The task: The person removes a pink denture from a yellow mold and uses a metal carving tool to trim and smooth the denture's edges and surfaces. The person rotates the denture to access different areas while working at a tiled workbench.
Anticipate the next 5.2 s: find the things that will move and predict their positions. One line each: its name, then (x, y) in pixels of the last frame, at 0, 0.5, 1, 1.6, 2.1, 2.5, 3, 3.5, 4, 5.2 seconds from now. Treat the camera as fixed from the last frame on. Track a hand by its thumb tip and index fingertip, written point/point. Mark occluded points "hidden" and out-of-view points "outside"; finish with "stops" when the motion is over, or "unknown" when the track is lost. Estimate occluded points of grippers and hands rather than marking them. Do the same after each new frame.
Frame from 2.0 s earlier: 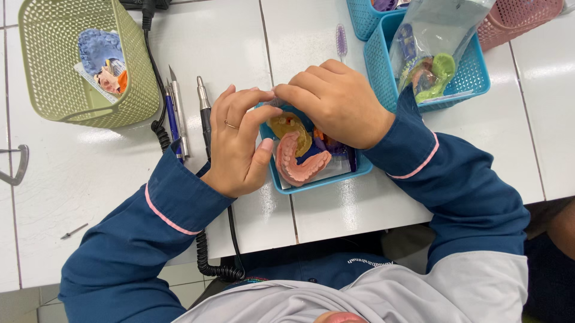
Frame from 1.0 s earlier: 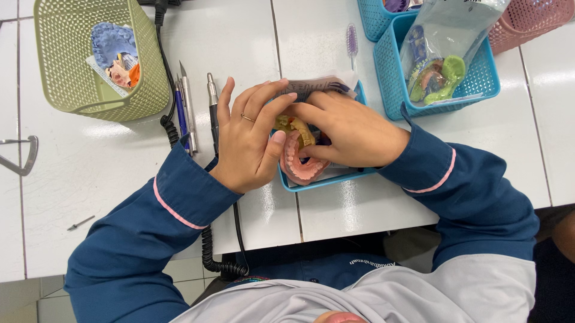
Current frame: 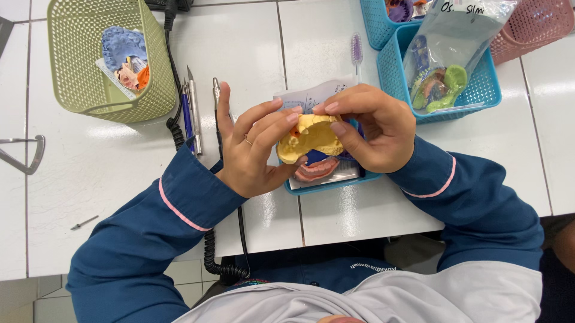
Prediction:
yellow dental cast: (309, 137) (299, 130) (292, 133) (292, 116) (297, 114) (298, 113) (297, 113) (296, 113) (296, 111) (293, 121)
blue impression tray with orange and purple putty: (318, 156) (318, 156) (318, 156) (336, 144) (336, 146) (340, 144) (342, 136) (361, 102) (359, 92) (363, 120)
folded printed paper slip: (310, 97) (343, 130) (315, 94) (323, 88) (311, 85) stops
left hand: (310, 151)/(295, 119) (295, 144)/(280, 112) (290, 148)/(268, 120) (291, 137)/(268, 101) (295, 137)/(276, 96) (295, 137)/(278, 97) (296, 137)/(279, 98) (294, 136)/(277, 98) (294, 136)/(276, 99) (289, 144)/(271, 113)
right hand: (336, 126)/(334, 107) (361, 115)/(354, 96) (356, 141)/(338, 133) (342, 155)/(329, 125) (340, 164)/(329, 127) (342, 159)/(332, 130) (329, 152)/(321, 99) (350, 102)/(360, 69) (389, 69)/(377, 54) (337, 150)/(401, 97)

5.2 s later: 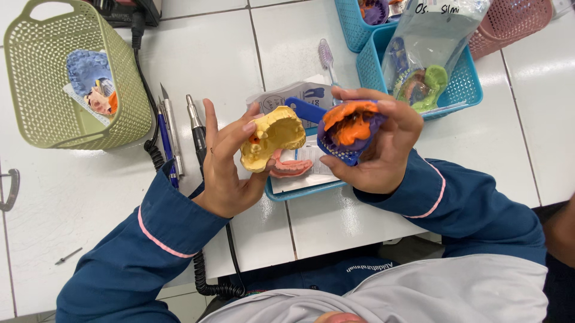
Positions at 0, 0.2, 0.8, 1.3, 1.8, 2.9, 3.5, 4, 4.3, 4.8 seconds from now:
yellow dental cast: (273, 136) (274, 144) (278, 148) (293, 152) (292, 153) (282, 160) (273, 151) (273, 148) stops
blue impression tray with orange and purple putty: (346, 127) (345, 131) (353, 134) (365, 132) (356, 129) (358, 128) (325, 115) (323, 140) (323, 136) (321, 142)
left hand: (275, 154)/(252, 128) (277, 161)/(252, 135) (280, 163)/(258, 135) (296, 175)/(273, 145) (296, 178)/(266, 156) (289, 186)/(256, 159) (287, 175)/(240, 154) (287, 173)/(239, 152) stops
right hand: (324, 157)/(381, 104) (321, 160)/(380, 116) (327, 160)/(393, 121) (342, 156)/(420, 118) (338, 147)/(399, 126) (352, 141)/(382, 109) (336, 129)/(324, 91) (326, 146)/(312, 124) (325, 137)/(314, 118) (300, 158)/(288, 138)

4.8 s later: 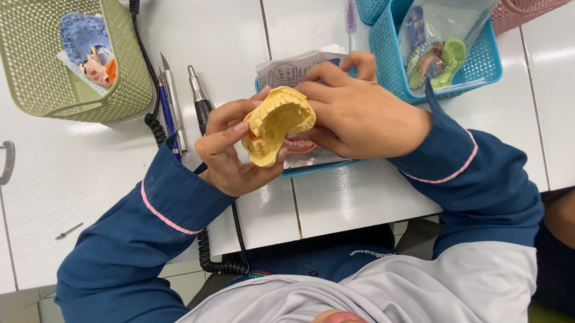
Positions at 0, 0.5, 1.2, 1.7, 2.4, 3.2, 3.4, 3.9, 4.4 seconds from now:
yellow dental cast: (278, 123) (269, 117) (264, 108) (258, 104) (263, 118) (266, 115) (271, 122) (285, 108) (306, 103)
pink denture model: (300, 145) (298, 144) (295, 141) (289, 136) (322, 98) (332, 96) (344, 98) (369, 79) (367, 88)
left hand: (290, 149)/(244, 125) (282, 141)/(236, 122) (278, 134)/(230, 115) (274, 128)/(223, 111) (274, 142)/(226, 118) (272, 139)/(231, 115) (278, 144)/(237, 121) (285, 131)/(259, 104) (296, 132)/(287, 95)
right hand: (306, 137)/(294, 116) (288, 137)/(272, 120) (297, 128)/(290, 118) (313, 117)/(293, 117) (343, 104)/(325, 74) (347, 99)/(336, 69) (361, 92)/(336, 66) (389, 76)/(375, 53) (385, 81)/(372, 56)

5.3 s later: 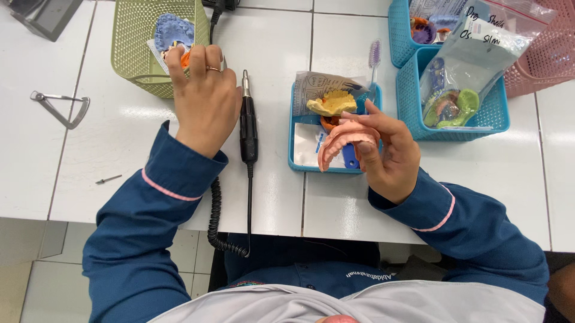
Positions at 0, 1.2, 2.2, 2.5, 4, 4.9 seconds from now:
pink denture model: (347, 143) (341, 160) (324, 166) (327, 170) (324, 183) (293, 137)
metal carving knife: hidden (356, 123) (361, 132) (392, 134) (419, 231) (444, 177)
left hand: (231, 81)/(221, 84) (339, 143)/(330, 117) (339, 171)/(334, 134) (340, 168)/(339, 142) (340, 182)/(357, 145) (311, 132)/(306, 105)
right hand: (361, 145)/(362, 120) (359, 145)/(343, 127) (357, 152)/(348, 131) (400, 134)/(408, 105) (370, 225)/(383, 204) (403, 172)/(418, 156)

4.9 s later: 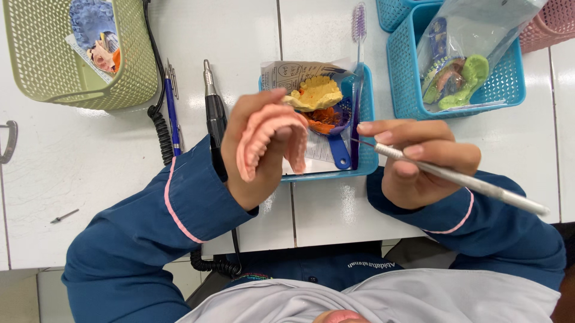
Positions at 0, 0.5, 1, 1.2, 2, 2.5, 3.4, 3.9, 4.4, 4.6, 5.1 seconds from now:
pink denture model: (271, 136) (268, 106) (284, 128) (270, 130) (244, 115) (236, 116) (234, 118) (233, 117) stops
metal carving knife: (454, 177) (401, 122) (413, 131) (391, 134) (345, 125) (334, 125) stops
left hand: (292, 128)/(281, 96) (277, 93)/(269, 65) (303, 122)/(294, 78) (285, 120)/(280, 79) (256, 103)/(252, 90) (248, 100)/(246, 91) (243, 108)/(242, 102) (241, 103)/(241, 93) (242, 102)/(239, 91) (243, 104)/(240, 99) (238, 102)/(236, 92)
right hand: (403, 166)/(420, 144) (381, 104)/(372, 94) (403, 121)/(406, 79) (375, 123)/(369, 90) (326, 111)/(314, 100) (313, 113)/(300, 103) (316, 121)/(303, 109) (314, 119)/(302, 109) stops

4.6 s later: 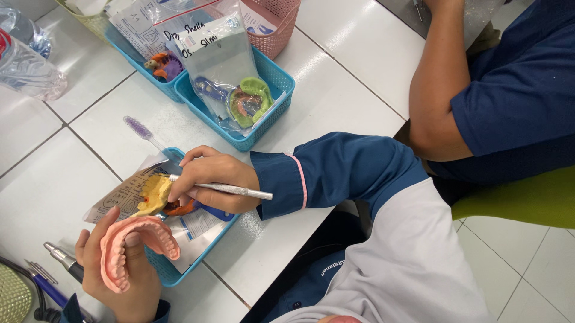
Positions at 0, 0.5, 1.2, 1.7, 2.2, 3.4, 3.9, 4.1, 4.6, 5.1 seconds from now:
pink denture model: (134, 245) (133, 244) (129, 246) (120, 249) (116, 245) (117, 241) (116, 243) (116, 244) stops
metal carving knife: (216, 187) (215, 186) (212, 189) (206, 191) (201, 191) (206, 186) (204, 189) stops
left hand: (132, 231)/(132, 226) (130, 231)/(127, 222) (125, 232)/(129, 227) (113, 236)/(98, 226) (109, 232)/(94, 223) (110, 231)/(99, 224) (109, 230)/(97, 223) (108, 229)/(94, 222) (107, 232)/(93, 223) (105, 233)/(92, 222)
right hand: (193, 196)/(175, 199) (194, 197)/(176, 199) (190, 200)/(171, 203) (184, 203)/(165, 205) (181, 205)/(161, 206) (188, 198)/(168, 207) (184, 201)/(167, 210) stops

